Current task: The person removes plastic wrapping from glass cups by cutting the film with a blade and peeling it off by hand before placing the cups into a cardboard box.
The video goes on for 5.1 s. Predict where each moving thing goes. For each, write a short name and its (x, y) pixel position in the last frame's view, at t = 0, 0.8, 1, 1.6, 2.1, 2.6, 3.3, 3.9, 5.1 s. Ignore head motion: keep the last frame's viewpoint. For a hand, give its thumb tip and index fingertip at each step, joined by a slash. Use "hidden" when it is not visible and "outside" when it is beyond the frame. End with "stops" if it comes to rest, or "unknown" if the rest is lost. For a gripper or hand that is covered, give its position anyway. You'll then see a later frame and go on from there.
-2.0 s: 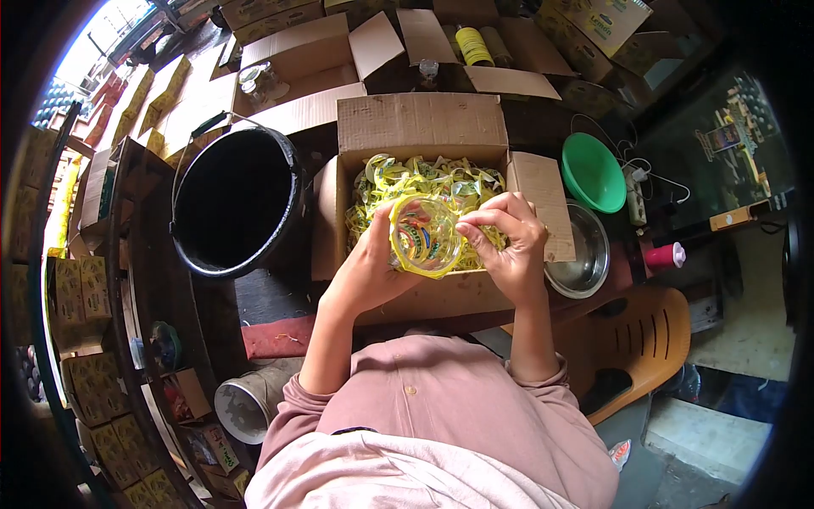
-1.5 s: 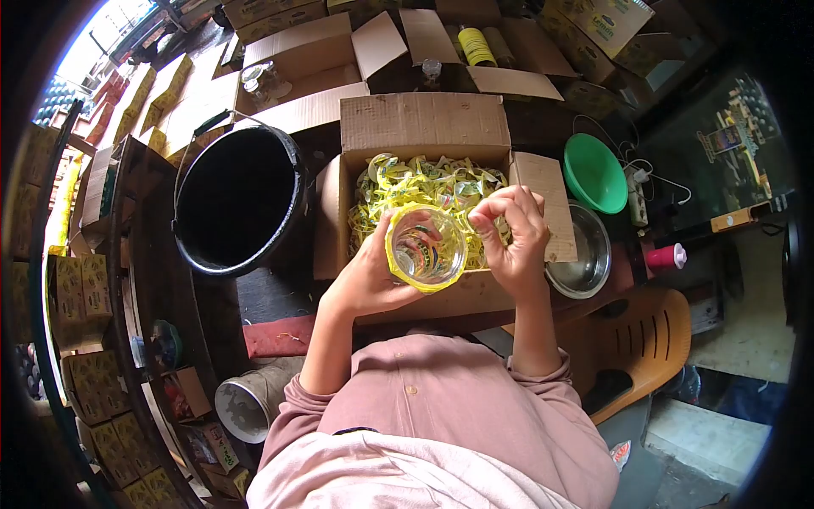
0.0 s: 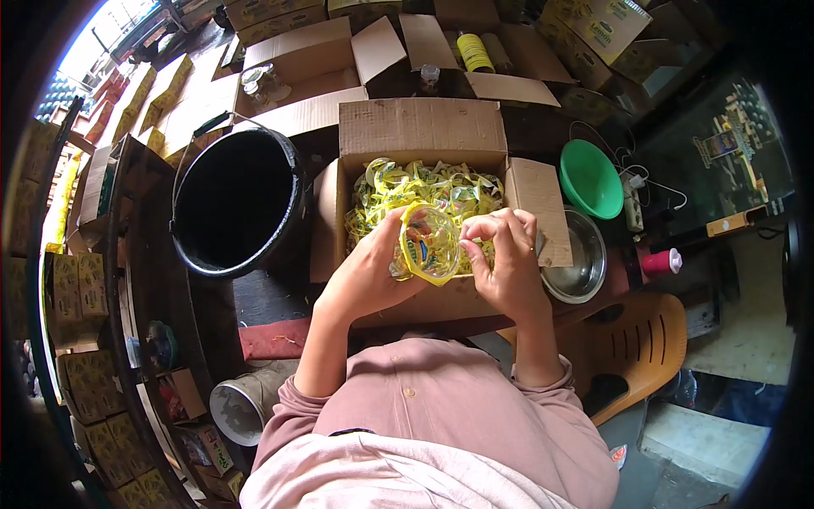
clear plastic cup with yellow rim: (427, 243) (427, 245) (428, 249) (424, 261) (422, 258) (423, 261) (437, 289) (416, 250) (403, 206)
left hand: (426, 275)/(413, 212) (427, 288)/(398, 199) (424, 290)/(403, 199) (420, 306)/(433, 239) (425, 301)/(426, 226) (423, 307)/(429, 230) (428, 336)/(450, 285) (420, 297)/(417, 221) (410, 244)/(395, 189)
right hand: (468, 243)/(473, 232) (466, 235)/(482, 208) (464, 235)/(479, 210) (471, 217)/(476, 209) (456, 236)/(465, 231) (461, 245)/(464, 235) (446, 208)/(457, 206) (452, 220)/(451, 207) (463, 207)/(469, 195)

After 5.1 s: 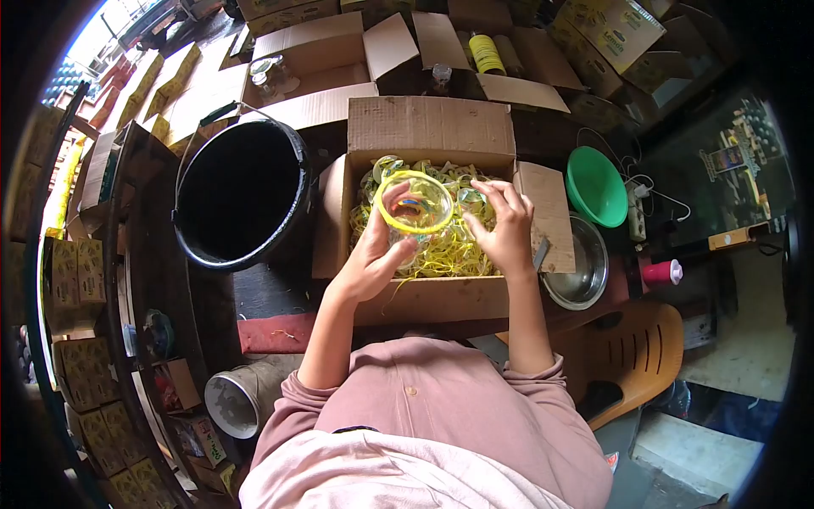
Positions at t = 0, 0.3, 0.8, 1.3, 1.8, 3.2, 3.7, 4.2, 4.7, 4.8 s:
clear plastic cup with yellow rim: (413, 206) (402, 207) (408, 217) (416, 231) (415, 227) (417, 223) (361, 226) (283, 244) (409, 235) (424, 232)
left hand: (419, 245)/(405, 189) (421, 235)/(378, 187) (416, 233)/(375, 192) (427, 243)/(391, 200) (425, 242)/(389, 194) (422, 254)/(394, 194) (386, 253)/(340, 202) (319, 264)/(271, 222) (435, 261)/(395, 212) (448, 259)/(408, 209)
right hand: (472, 209)/(478, 198) (468, 212)/(472, 208) (451, 227)/(454, 217) (461, 208)/(472, 210) (457, 227)/(465, 225) (475, 221)/(465, 211) (471, 226)/(470, 198) (581, 218)/(591, 206) (567, 270)/(568, 269) (576, 274)/(577, 273)

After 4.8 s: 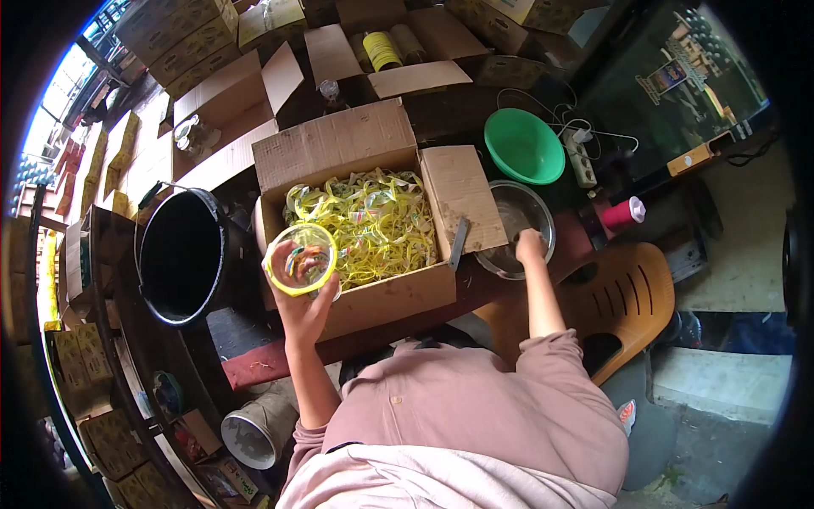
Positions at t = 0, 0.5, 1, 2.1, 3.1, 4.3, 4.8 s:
clear plastic cup with yellow rim: (303, 260) (317, 251) (310, 257) (289, 272) (285, 250) (289, 252) (292, 247)
flat gray metal blade: (458, 243) (458, 243) (458, 243) (377, 220) (324, 230) stops
left hand: (332, 276)/(284, 244) (345, 271)/(301, 238) (337, 278)/(295, 244) (332, 296)/(274, 241) (326, 275)/(280, 217) (327, 279)/(268, 226) (334, 274)/(269, 226)
right hand: (520, 241)/(521, 240) (519, 255)/(522, 234) (502, 256)/(515, 241) (363, 246)/(367, 236) (327, 257)/(320, 244) (325, 266)/(319, 253) (326, 264)/(320, 256)

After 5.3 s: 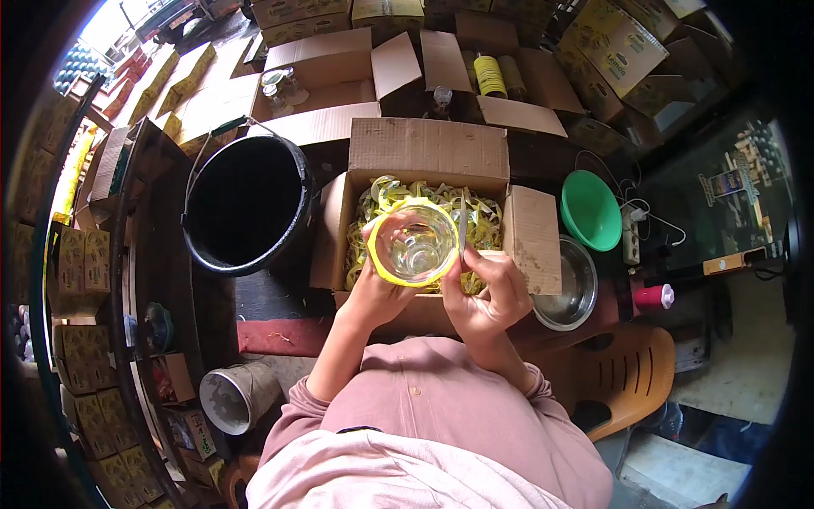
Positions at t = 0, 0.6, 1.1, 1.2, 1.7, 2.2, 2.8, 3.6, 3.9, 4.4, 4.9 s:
clear plastic cup with yellow rim: (415, 243) (418, 248) (423, 247) (421, 243) (423, 244) (426, 251) (433, 258) (418, 246) (419, 237) (424, 243) (426, 253)
flat gray metal blade: (463, 223) (465, 219) (469, 219) (474, 218) (471, 223) (471, 221) (473, 226) (459, 223) (463, 228) (467, 230) (452, 239)
left hand: (433, 274)/(401, 213) (428, 278)/(404, 220) (435, 282)/(412, 218) (435, 279)/(409, 218) (438, 279)/(414, 215) (436, 287)/(416, 221) (438, 297)/(430, 233) (446, 285)/(416, 214) (437, 271)/(411, 212) (432, 278)/(421, 214) (433, 289)/(423, 219)
right hand: (455, 257)/(465, 252) (459, 254)/(467, 245) (462, 254)/(472, 246) (468, 250)/(478, 242) (464, 254)/(473, 244) (466, 255)/(476, 244) (471, 257)/(479, 246) (466, 246)/(472, 241) (466, 251)/(472, 247) (471, 251)/(477, 250) (473, 256)/(473, 249)

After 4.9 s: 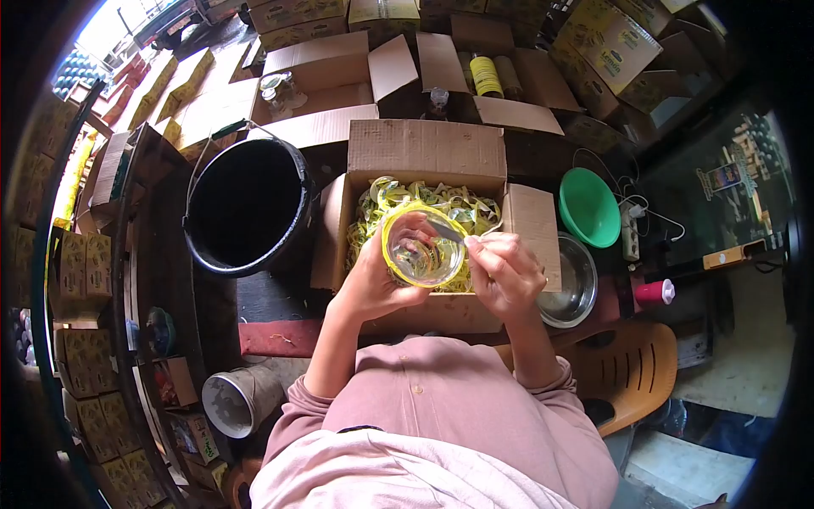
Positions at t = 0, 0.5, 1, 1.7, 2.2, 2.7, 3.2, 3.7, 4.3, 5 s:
flat gray metal blade: (449, 234) (441, 236) (475, 214) (467, 218) (472, 221) (469, 220) (471, 215) (470, 212) (469, 225) (472, 217)
left hand: (431, 284)/(420, 215) (435, 285)/(419, 220) (433, 288)/(414, 217) (439, 289)/(415, 216) (439, 290)/(418, 218) (439, 290)/(424, 214) (442, 282)/(430, 217) (438, 280)/(431, 214) (429, 268)/(410, 203) (431, 278)/(429, 214)

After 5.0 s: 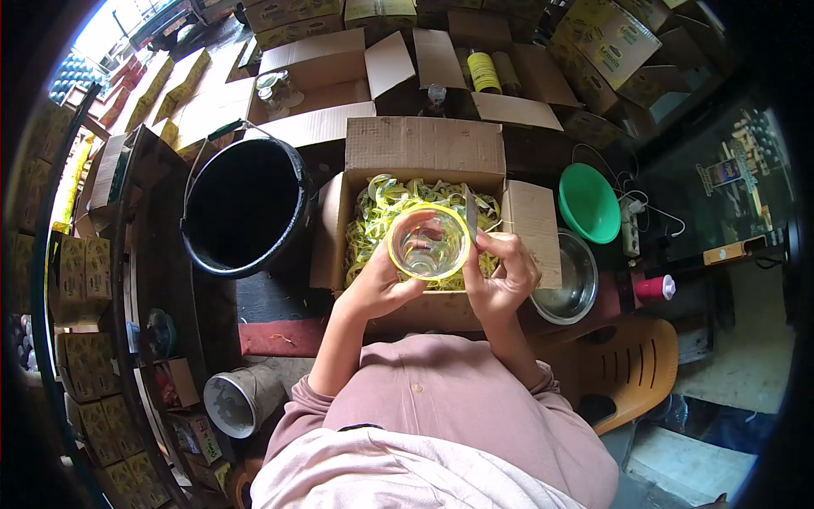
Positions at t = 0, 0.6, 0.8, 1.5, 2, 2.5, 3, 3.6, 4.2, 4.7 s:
flat gray metal blade: (471, 216) (469, 227) (464, 224) (464, 207) (467, 208) (466, 207) (474, 209) (461, 233) (460, 234) (462, 221)
left hand: (430, 278)/(428, 214) (444, 272)/(411, 210) (444, 271)/(414, 209) (442, 272)/(413, 215) (441, 273)/(413, 217) (440, 276)/(410, 215) (441, 282)/(428, 217) (445, 277)/(415, 216) (439, 286)/(418, 223) (434, 279)/(420, 213)
right hand: (468, 245)/(477, 235) (467, 253)/(475, 249) (462, 252)/(471, 247) (462, 240)/(471, 231) (466, 242)/(474, 234) (468, 241)/(475, 231) (475, 242)/(482, 232) (466, 260)/(472, 254) (465, 260)/(471, 252) (465, 245)/(471, 237)

